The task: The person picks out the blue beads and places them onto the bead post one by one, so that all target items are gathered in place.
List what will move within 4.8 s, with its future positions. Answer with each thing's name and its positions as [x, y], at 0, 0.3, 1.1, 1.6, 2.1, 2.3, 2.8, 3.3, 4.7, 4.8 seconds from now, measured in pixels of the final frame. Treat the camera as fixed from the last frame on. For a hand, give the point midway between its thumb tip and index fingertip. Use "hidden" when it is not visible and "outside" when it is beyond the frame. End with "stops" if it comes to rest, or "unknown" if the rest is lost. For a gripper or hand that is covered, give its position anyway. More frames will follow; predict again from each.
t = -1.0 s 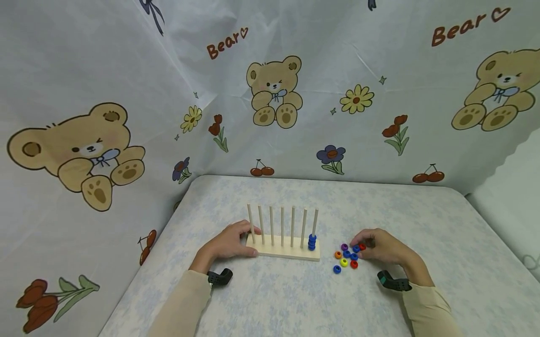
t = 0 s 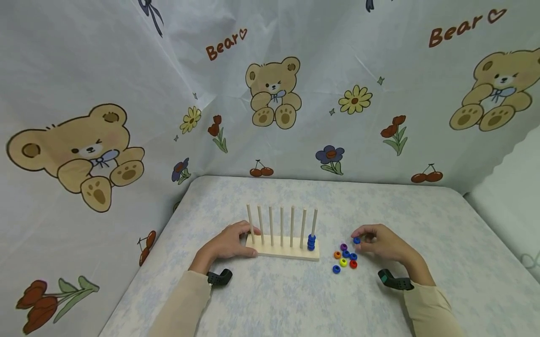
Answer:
blue bead: [357, 241] [357, 234] [359, 214] [353, 205] [346, 196] [344, 196] [335, 195] [323, 199] [317, 206] [317, 206]
right hand: [358, 244] [359, 238] [361, 217] [355, 208] [347, 198] [346, 197] [337, 196] [324, 200] [316, 208] [316, 208]

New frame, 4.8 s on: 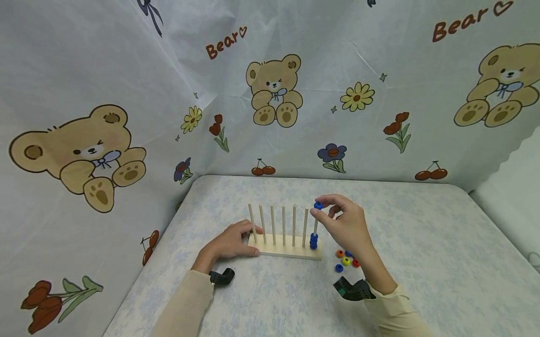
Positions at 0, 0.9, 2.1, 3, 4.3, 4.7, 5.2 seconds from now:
blue bead: [319, 205] [318, 209] [317, 211] [314, 233] stops
right hand: [318, 208] [317, 211] [317, 214] [320, 210] [342, 201] [355, 204] [364, 210]

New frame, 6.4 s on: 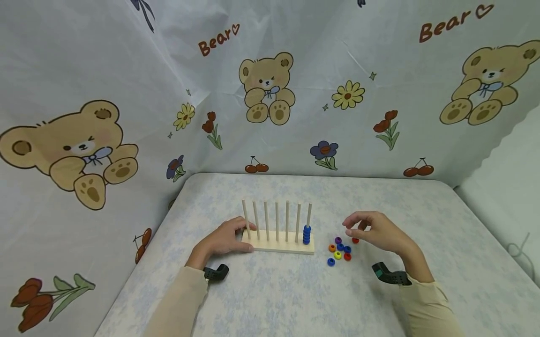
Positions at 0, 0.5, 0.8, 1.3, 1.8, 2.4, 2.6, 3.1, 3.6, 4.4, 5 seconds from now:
right hand: [349, 232] [352, 241] [352, 243] [351, 247] [352, 251] [353, 251] [352, 251] [352, 254] [351, 254] [351, 253] [350, 249]

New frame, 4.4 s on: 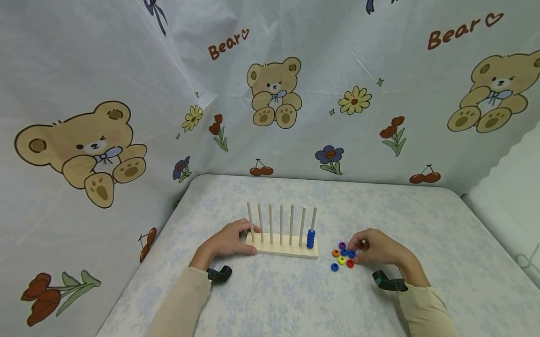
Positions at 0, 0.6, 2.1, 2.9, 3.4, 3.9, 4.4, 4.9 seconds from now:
blue bead: [352, 254] [351, 251] [348, 228] [341, 210] [337, 200] [341, 194] [336, 193] [332, 193]
right hand: [355, 258] [354, 254] [351, 232] [345, 214] [340, 204] [345, 197] [339, 194] [335, 194]

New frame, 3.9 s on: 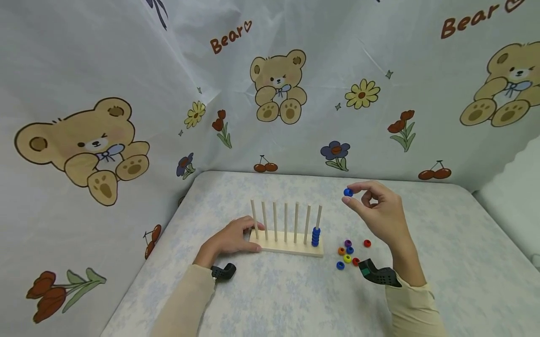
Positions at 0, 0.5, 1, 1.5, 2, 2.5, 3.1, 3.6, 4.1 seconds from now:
blue bead: [348, 193] [342, 191] [338, 191] [329, 194] [325, 197] [320, 200] [321, 202] stops
right hand: [351, 195] [345, 193] [341, 193] [332, 196] [327, 199] [322, 203] [322, 205] stops

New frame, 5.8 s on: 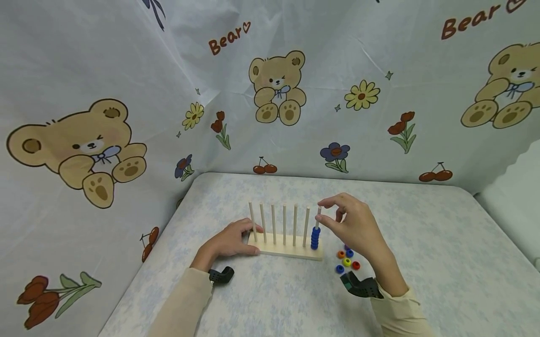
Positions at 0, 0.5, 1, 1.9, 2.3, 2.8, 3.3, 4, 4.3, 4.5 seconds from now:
right hand: [322, 213] [327, 211] [332, 208] [336, 207] [346, 204] [359, 210] [362, 222] [358, 236] [355, 243] [356, 246]

